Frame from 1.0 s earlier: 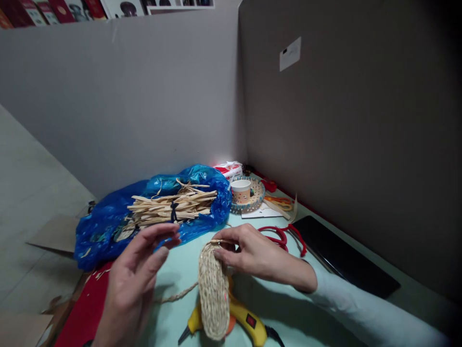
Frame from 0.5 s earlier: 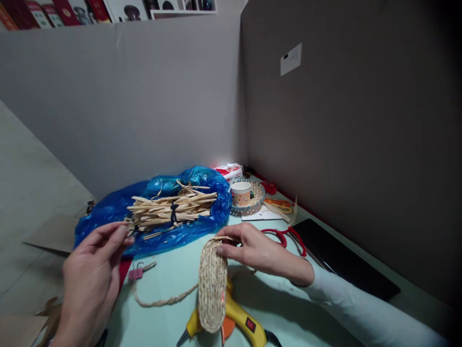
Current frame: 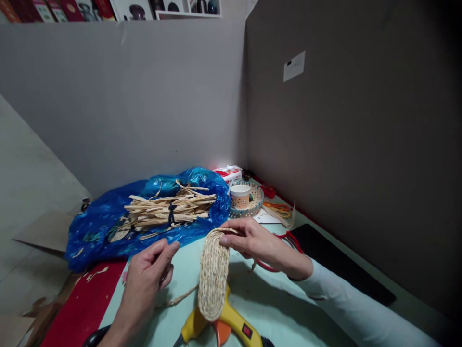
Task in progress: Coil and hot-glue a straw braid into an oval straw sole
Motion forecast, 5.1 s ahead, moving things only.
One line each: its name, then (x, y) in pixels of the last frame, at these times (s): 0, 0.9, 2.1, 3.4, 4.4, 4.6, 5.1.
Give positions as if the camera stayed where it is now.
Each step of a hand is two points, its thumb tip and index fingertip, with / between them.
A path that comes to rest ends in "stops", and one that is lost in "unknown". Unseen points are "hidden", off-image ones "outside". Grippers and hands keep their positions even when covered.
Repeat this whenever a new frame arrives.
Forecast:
oval straw sole with trailing braid: (213, 276) (210, 278) (208, 271) (194, 296) (202, 296) (205, 294) (201, 290)
left hand: (180, 241)/(164, 267) (193, 250)/(194, 268) (181, 245)/(175, 251) (200, 262)/(200, 251) (206, 264)/(205, 250) (204, 264)/(197, 242) (200, 262)/(191, 246)
right hand: (216, 241)/(216, 245) (215, 244)/(218, 246) (212, 243)/(214, 244) (217, 254)/(215, 261) (209, 251)/(209, 258) (208, 260)/(209, 269) (209, 247)/(202, 246)

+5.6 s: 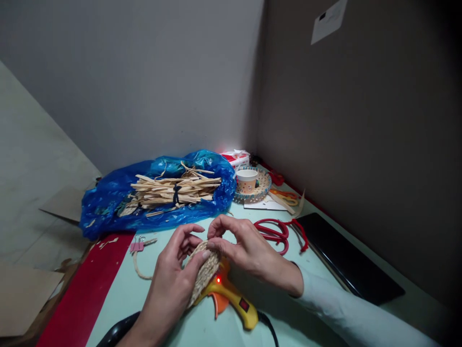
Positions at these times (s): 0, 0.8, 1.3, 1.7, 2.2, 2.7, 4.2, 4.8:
oval straw sole with trailing braid: (204, 271) (199, 274) (194, 271) (182, 265) (96, 223) (70, 229) (64, 230) (95, 237)
left hand: (209, 245)/(201, 232) (208, 242)/(205, 226) (205, 237)/(202, 225) (196, 231)/(194, 220) (87, 205)/(81, 189) (65, 205)/(48, 183) (31, 202)/(33, 191) (70, 203)/(74, 195)
right hand: (208, 241)/(209, 241) (211, 234)/(213, 227) (217, 226)/(220, 224) (218, 214)/(217, 215) (222, 216)/(216, 220) (185, 220)/(184, 208) (114, 249)/(123, 239) (107, 205)/(94, 197)

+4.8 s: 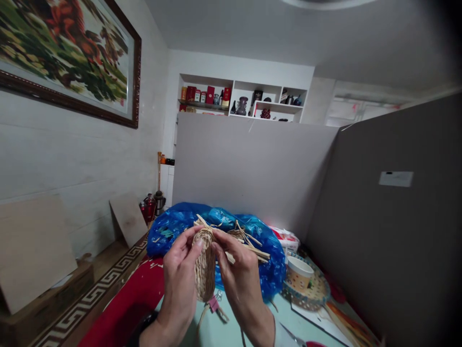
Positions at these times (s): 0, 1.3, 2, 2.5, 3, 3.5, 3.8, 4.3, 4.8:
oval straw sole with trailing braid: (204, 265) (203, 275) (229, 289) (224, 286) (215, 284) (225, 269) (240, 259) stops
left hand: (206, 235)/(201, 228) (198, 236)/(196, 229) (230, 260)/(228, 261) (221, 251)/(219, 244) (218, 246)/(218, 240) (210, 231)/(216, 235) (230, 248)/(237, 251) (247, 271)/(247, 262) (246, 267)/(246, 263)
right hand: (216, 244)/(209, 234) (214, 274)/(203, 263) (241, 284)/(225, 286) (241, 279)/(229, 293) (231, 290)/(216, 282) (240, 278)/(229, 270) (254, 270)/(243, 259) (254, 277)/(243, 262) (253, 279)/(243, 262)

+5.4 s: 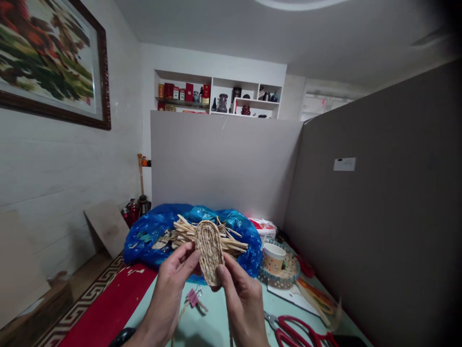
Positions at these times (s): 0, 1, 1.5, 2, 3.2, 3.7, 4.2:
oval straw sole with trailing braid: (209, 253) (204, 259) (178, 278) (181, 283) (189, 284) (201, 298) (206, 305)
left hand: (204, 247)/(207, 243) (196, 243)/(198, 239) (189, 241)/(184, 232) (193, 248)/(187, 233) (200, 247)/(198, 235) (215, 257)/(208, 246) (223, 270)/(215, 267)
right hand: (221, 266)/(215, 254) (210, 274)/(206, 262) (198, 287)/(186, 283) (230, 261)/(219, 263) outside unknown

